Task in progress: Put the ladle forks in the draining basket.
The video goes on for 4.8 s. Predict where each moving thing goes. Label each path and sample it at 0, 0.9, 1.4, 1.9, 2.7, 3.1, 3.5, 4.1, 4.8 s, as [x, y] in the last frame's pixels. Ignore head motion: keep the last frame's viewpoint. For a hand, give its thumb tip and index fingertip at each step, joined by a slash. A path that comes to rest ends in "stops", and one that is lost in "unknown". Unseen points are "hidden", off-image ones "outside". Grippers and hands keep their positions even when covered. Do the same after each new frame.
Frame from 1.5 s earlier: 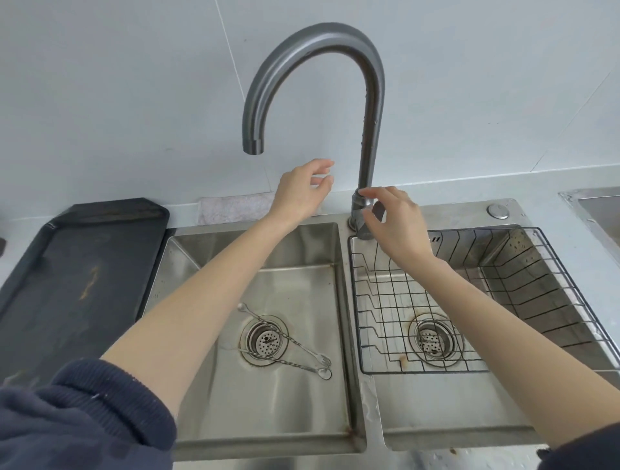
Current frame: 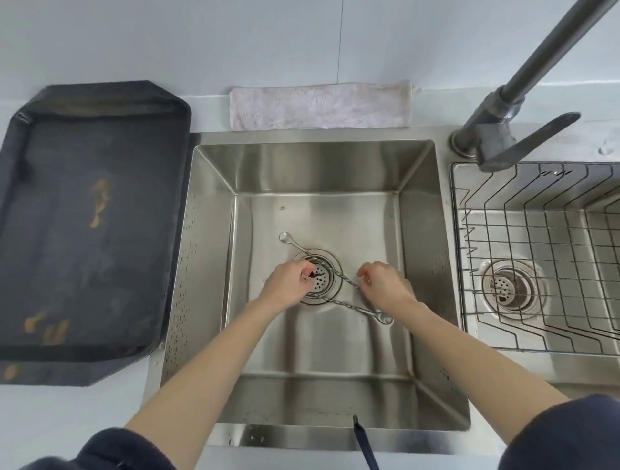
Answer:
twisted metal ladle fork: [332, 270] [332, 271] [332, 272] [326, 238] [443, 224] [540, 232] [566, 239] [541, 250] [526, 251]
twisted metal ladle fork: [331, 300] [323, 299] [324, 291] [314, 271] [343, 276] [395, 272] [411, 252] [415, 249] [406, 252]
left hand: [311, 279]/[314, 271] [307, 290]/[309, 288] [311, 281]/[316, 281] [300, 266]/[303, 261] [314, 279]/[317, 267] [362, 278]/[365, 273] [381, 266]/[383, 259] [388, 265]/[395, 259] [383, 264]/[387, 262]
right hand: [365, 277]/[359, 272] [363, 283]/[359, 278] [358, 285]/[356, 282] [369, 252]/[358, 245] [518, 250]/[499, 238] [617, 261]/[593, 248] outside [601, 252]/[582, 246] [581, 249]/[566, 247]

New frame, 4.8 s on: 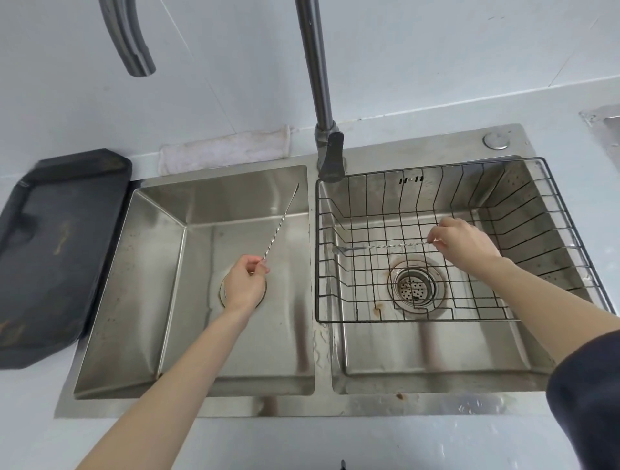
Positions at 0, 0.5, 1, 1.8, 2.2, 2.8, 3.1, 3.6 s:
twisted metal ladle fork: [268, 249] [265, 252] [258, 258] [323, 260] [401, 249] [421, 271] [413, 271] [411, 273]
left hand: [261, 263]/[264, 261] [257, 267]/[260, 265] [249, 271]/[251, 270] [295, 264]/[300, 261] [332, 258]/[330, 230] [354, 280]/[333, 237] stops
right hand: [439, 239]/[433, 239] [423, 238]/[417, 230] [336, 232]/[324, 216] [344, 249]/[341, 246] [438, 248]/[434, 246] [446, 266]/[440, 266] [436, 265]/[431, 267] [439, 266]/[427, 268]

